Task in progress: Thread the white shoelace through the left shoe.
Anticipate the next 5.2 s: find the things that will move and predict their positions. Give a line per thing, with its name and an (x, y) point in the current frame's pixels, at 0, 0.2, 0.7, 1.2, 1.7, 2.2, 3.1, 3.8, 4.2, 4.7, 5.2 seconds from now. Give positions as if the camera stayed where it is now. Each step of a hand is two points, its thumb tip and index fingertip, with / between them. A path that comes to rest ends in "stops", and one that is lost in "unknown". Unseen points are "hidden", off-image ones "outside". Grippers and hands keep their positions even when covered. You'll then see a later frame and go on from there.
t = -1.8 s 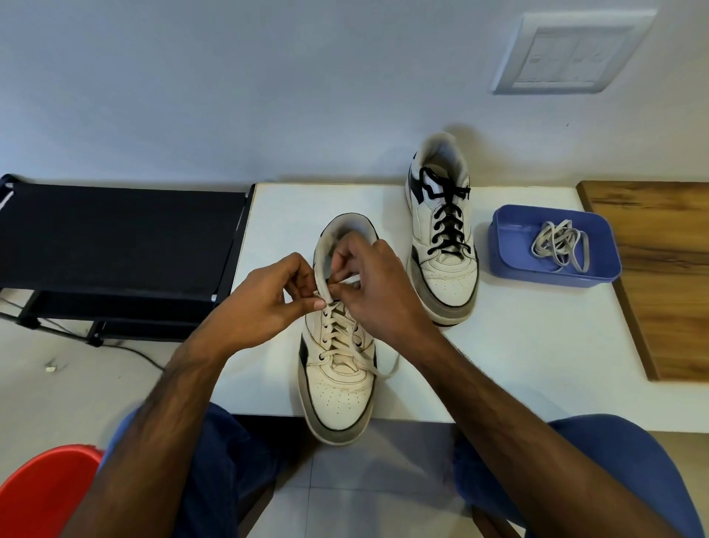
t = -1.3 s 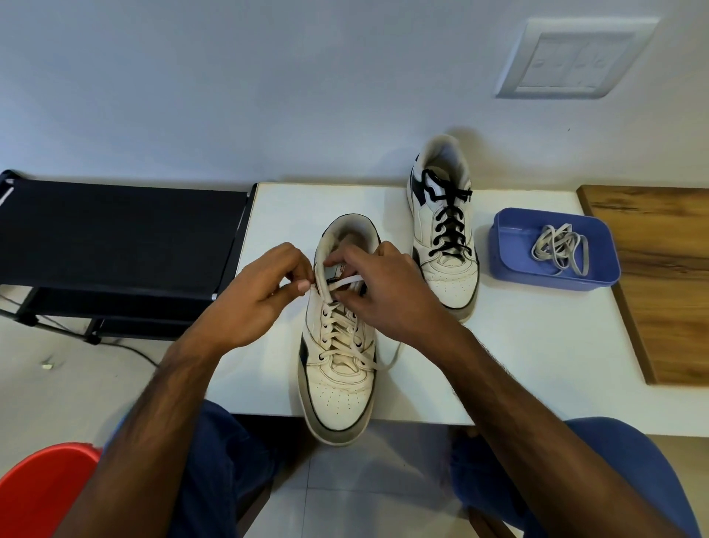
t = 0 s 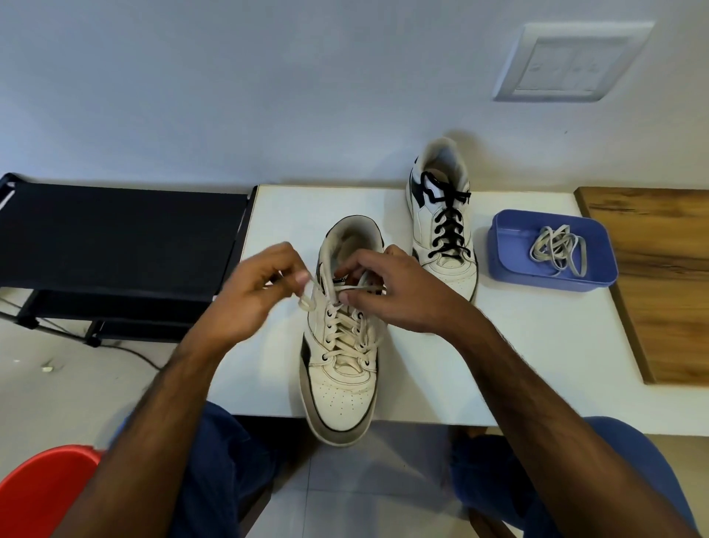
white sneaker with white lacing: (340, 346) (341, 343) (337, 345) (337, 345) (325, 347) (320, 348) (320, 348) (320, 348) (320, 348) (324, 349) (325, 351)
white shoelace: (345, 327) (337, 314) (342, 328) (339, 326) (322, 324) (321, 316) (321, 308) (320, 321) (322, 329) (326, 330) (330, 335)
left hand: (300, 266)/(295, 281) (178, 222)/(190, 246) (327, 298)/(311, 295) (318, 279)/(290, 300) (276, 247)/(265, 278) (311, 251)/(331, 249) (285, 241)/(300, 273) (203, 214)/(201, 193) (213, 213)/(196, 181) (314, 278)/(318, 271) (329, 296)/(330, 288)
right hand: (342, 286)/(339, 276) (356, 264)/(340, 276) (364, 281)/(339, 275) (358, 280)/(338, 279) (348, 293)/(336, 279) (348, 270)/(330, 247) (373, 236)/(360, 255) (351, 350)/(344, 360) (370, 303)/(353, 302) (349, 287)/(330, 279) (359, 292)/(342, 281)

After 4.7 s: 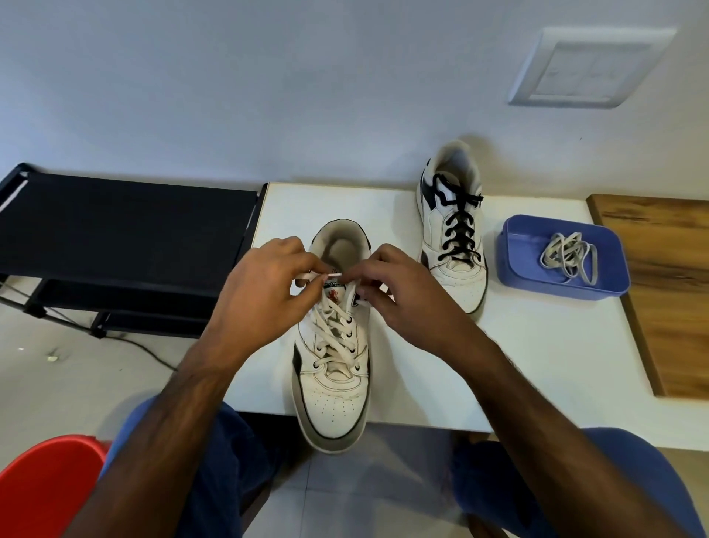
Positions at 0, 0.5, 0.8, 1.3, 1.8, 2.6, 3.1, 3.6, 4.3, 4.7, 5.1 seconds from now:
left hand: (325, 277)/(329, 270) (339, 296)/(340, 288) (340, 299)/(340, 292) (345, 293)/(348, 288) (343, 296)/(346, 291) (361, 294)/(342, 288) (353, 288)/(342, 296) (350, 279)/(362, 278) (338, 266)/(365, 271) stops
right hand: (359, 287)/(340, 279) (369, 292)/(352, 281) (369, 293)/(355, 282) (365, 304)/(371, 284) (362, 300)/(371, 290) (358, 299)/(365, 298) (354, 295)/(362, 295) (390, 279)/(392, 280) (368, 289)/(376, 292) (374, 278)/(403, 277) (362, 298)/(376, 307)

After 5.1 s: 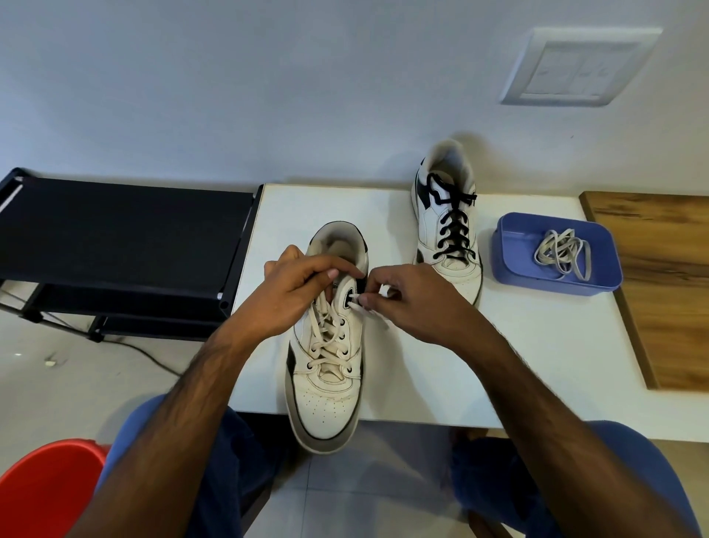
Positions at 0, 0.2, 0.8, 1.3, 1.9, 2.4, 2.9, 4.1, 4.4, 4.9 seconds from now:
white sneaker with white lacing: (326, 349) (325, 349) (329, 353) (329, 352) (330, 350) (327, 348) (327, 348) (326, 350) (341, 355) (341, 356)
white shoelace: (328, 331) (328, 329) (335, 346) (335, 334) (346, 318) (342, 311) (336, 318) (332, 332) (348, 345) (345, 338)
left hand: (336, 265)/(363, 268) (335, 263)/(364, 272) (370, 304)/(369, 280) (370, 289)/(358, 286) (358, 282)/(353, 297) (348, 286)/(344, 259) (311, 247)/(314, 224) (314, 301)/(313, 291) (324, 306)/(324, 297) (328, 309)/(317, 284)
right hand: (359, 296)/(372, 306) (403, 258)/(417, 274) (439, 214)/(430, 191) (376, 293)/(381, 308) (463, 190)/(450, 213) (371, 248)/(346, 274) (377, 272)/(379, 284) (330, 275)/(326, 276) (329, 287)/(334, 284) (338, 298)/(328, 280)

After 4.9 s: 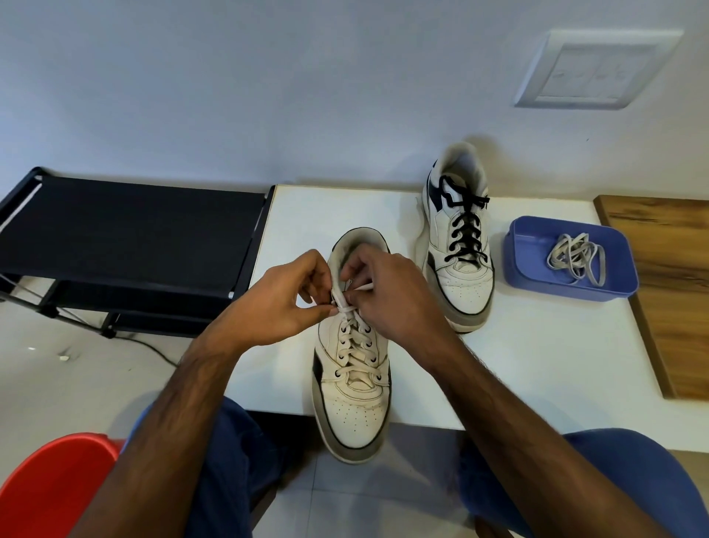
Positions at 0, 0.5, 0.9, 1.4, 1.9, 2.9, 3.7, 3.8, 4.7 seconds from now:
white shoelace: (356, 339) (356, 335) (356, 335) (357, 331) (358, 339) (358, 338) (357, 352) (357, 361) (356, 399)
left hand: (339, 310)/(329, 285) (325, 283)/(325, 293) (320, 274)/(306, 282) (269, 229)/(279, 255) (349, 307)/(337, 305) (343, 298)/(330, 301) (300, 185)/(294, 221) (321, 158)/(320, 199) (423, 75)/(446, 28)
right hand: (350, 299)/(339, 281) (354, 298)/(340, 276) (353, 298)/(340, 276) (349, 302)/(337, 276) (349, 302)/(339, 272) (380, 307)/(383, 294) (454, 164)/(456, 200) (436, 123)/(422, 159) outside

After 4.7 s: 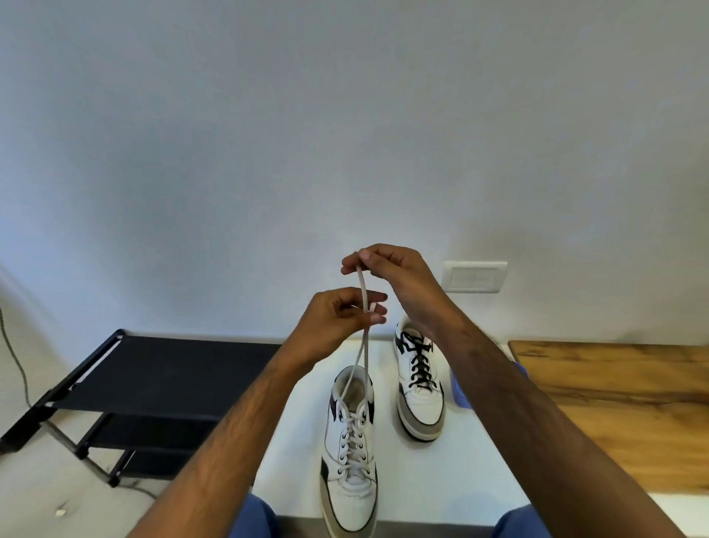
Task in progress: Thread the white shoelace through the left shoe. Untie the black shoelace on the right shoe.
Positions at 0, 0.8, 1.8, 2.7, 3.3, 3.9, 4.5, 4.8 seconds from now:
white sneaker with white lacing: (350, 456) (350, 456) (350, 456) (353, 450) (352, 440) (330, 401) (332, 379) (332, 379)
white shoelace: (354, 427) (355, 423) (354, 441) (356, 437) (352, 420) (331, 374) stops
left hand: (372, 313)/(377, 301) (312, 334)/(333, 337) (340, 392)/(346, 400) (357, 397)/(351, 407) (372, 452)/(339, 403) (336, 406)/(311, 374) (382, 398)/(383, 373) (400, 399)/(398, 371)
right hand: (367, 254)/(349, 263) (368, 364)/(368, 377) (365, 381)/(351, 371) (367, 392)/(371, 383) (363, 406)/(344, 377) (334, 392)/(343, 361) (412, 381)/(441, 361) (406, 389)/(426, 380)

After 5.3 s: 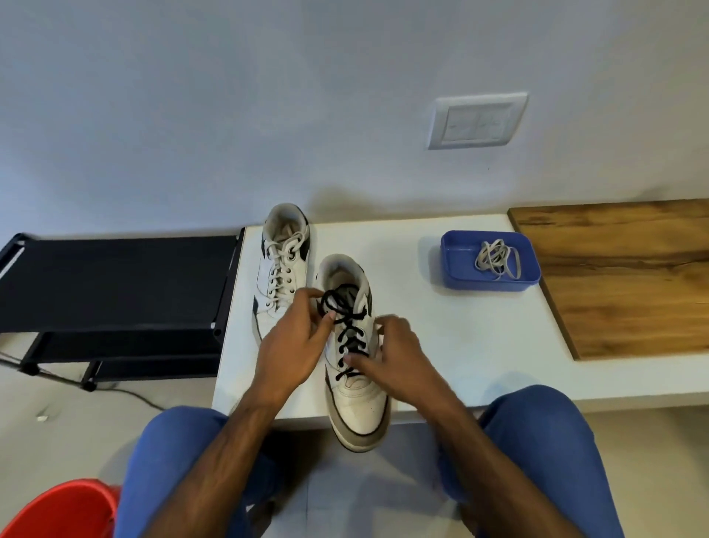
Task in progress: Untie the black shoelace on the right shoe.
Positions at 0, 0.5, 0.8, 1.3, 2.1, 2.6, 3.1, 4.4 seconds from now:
black shoelace: (348, 328) (351, 335) (351, 329) (350, 331) (352, 344) (351, 342) (354, 333) (355, 344)
left hand: (333, 310)/(324, 295) (329, 309)/(325, 294) (318, 309)/(326, 297) (236, 279)/(235, 263) (348, 323)/(342, 303) (348, 323)/(338, 303) (348, 324)/(334, 299) (349, 313)/(348, 308)
right hand: (346, 356)/(373, 325) (354, 298)/(356, 300) (431, 243)/(436, 259) (387, 293)/(384, 276) (351, 314)/(350, 311) (351, 300)/(355, 300) (394, 273)/(394, 276) (375, 297)/(361, 290)

